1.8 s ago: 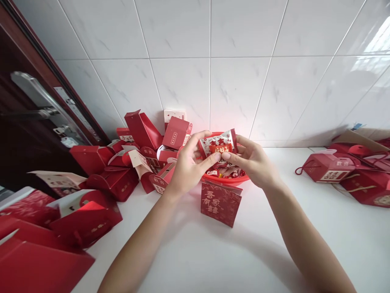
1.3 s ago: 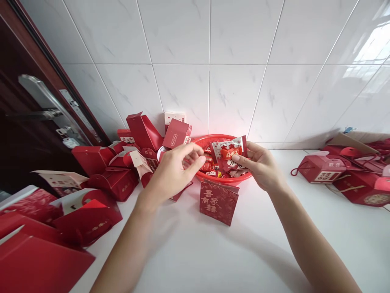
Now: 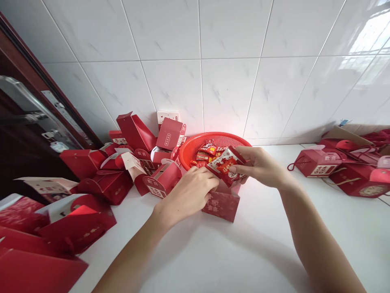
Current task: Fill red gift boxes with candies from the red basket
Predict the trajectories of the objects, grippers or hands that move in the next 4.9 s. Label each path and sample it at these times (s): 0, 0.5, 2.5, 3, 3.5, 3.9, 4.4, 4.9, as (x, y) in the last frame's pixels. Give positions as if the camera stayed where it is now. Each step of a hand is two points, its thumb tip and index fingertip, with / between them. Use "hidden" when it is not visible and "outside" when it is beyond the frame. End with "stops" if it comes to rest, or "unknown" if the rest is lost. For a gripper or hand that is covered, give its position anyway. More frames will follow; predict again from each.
red floral paper gift bag: (222, 202) hidden (221, 212) (225, 211) (228, 220) (231, 228) stops
white and red snack packet: (225, 166) (216, 171) (217, 210) stops
right hand: (228, 169)/(230, 166) (221, 176)/(219, 174) (243, 209)/(231, 205) (218, 163)/(211, 161) (213, 178)/(201, 172) (214, 178)/(208, 175) (215, 176)/(214, 173) (212, 163)/(207, 166)

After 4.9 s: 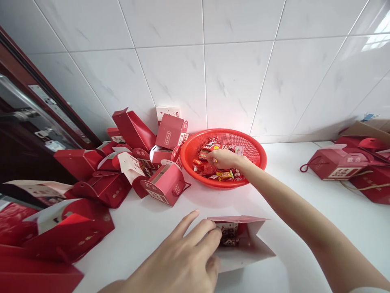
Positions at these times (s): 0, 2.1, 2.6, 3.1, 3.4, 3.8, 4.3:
red floral paper gift bag: (238, 242) hidden (233, 236) (234, 224) (233, 216) (233, 216) (240, 223)

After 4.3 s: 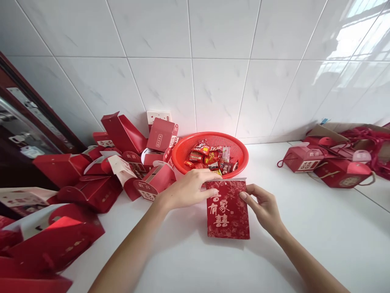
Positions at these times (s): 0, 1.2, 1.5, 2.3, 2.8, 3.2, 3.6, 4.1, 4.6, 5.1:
red floral paper gift bag: (227, 209) (232, 228) (233, 227) (245, 208) (245, 203) (246, 202) (248, 205) (330, 175) (328, 170) (321, 171)
left hand: (216, 188)/(224, 180) (220, 195)/(218, 198) (222, 191)/(220, 185) (225, 198)/(222, 187) (230, 209)/(226, 195) (231, 210)/(227, 195) (233, 211)/(229, 194) (233, 213)/(229, 199) (232, 216)/(229, 199) (232, 219)/(229, 201)
right hand: (241, 191)/(242, 200) (245, 196)/(239, 196) (247, 196)/(242, 192) (260, 188)/(256, 195) (260, 187)/(256, 193) (262, 187)/(258, 192) (263, 186)/(258, 191) (346, 166)/(345, 169) (329, 164)/(333, 167) (334, 173)/(354, 165)

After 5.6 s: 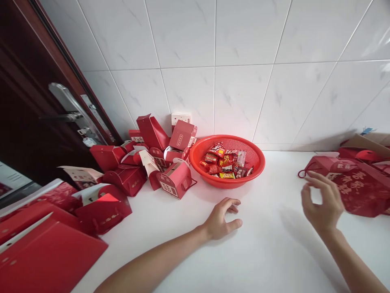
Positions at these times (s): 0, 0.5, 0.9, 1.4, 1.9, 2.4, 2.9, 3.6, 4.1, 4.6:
small red gift box with arched flaps and cord: (175, 179) (175, 179) (175, 179) (177, 182) (204, 207) (204, 214) (202, 215) (213, 214) stops
left hand: (242, 225)/(241, 206) (241, 226)/(244, 211) (207, 174)/(212, 174) (174, 172)/(175, 168) (192, 185)/(201, 190) (178, 204)/(202, 193) (185, 215)/(206, 186) (205, 199)/(212, 184) (205, 169)/(206, 167) (221, 161)/(227, 157)
right hand: (304, 184)/(303, 181) (263, 202)/(256, 200) (260, 207)/(251, 206) (248, 212)/(239, 212) (213, 200)/(216, 207) (231, 216)/(232, 211) (231, 218)/(228, 213) (247, 154)/(244, 156) (228, 157)/(231, 158) (230, 162)/(231, 164)

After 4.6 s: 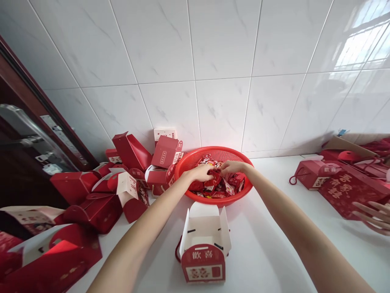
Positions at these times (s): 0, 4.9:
left hand: (211, 176)/(218, 170) (214, 158)/(217, 155)

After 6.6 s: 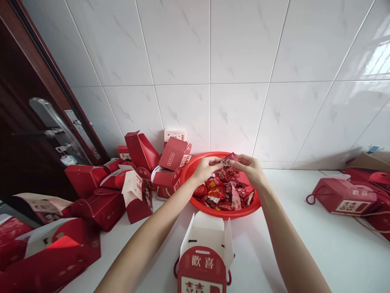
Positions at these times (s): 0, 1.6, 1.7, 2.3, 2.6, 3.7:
dark red candy packet: (229, 160) (250, 159) (250, 158) (248, 158) stops
red patterned candy packet: hidden (228, 168) (228, 168) (227, 171) (229, 152) (238, 155)
left hand: (229, 164)/(228, 164) (231, 166)/(227, 163) (232, 167)/(228, 163) (228, 167)/(229, 170) (237, 154)/(234, 153) unknown
right hand: (229, 160)/(231, 161) (246, 155)/(250, 160) (246, 156)/(250, 160) (245, 156)/(249, 159) (245, 155)/(247, 158) (243, 156)/(245, 157)

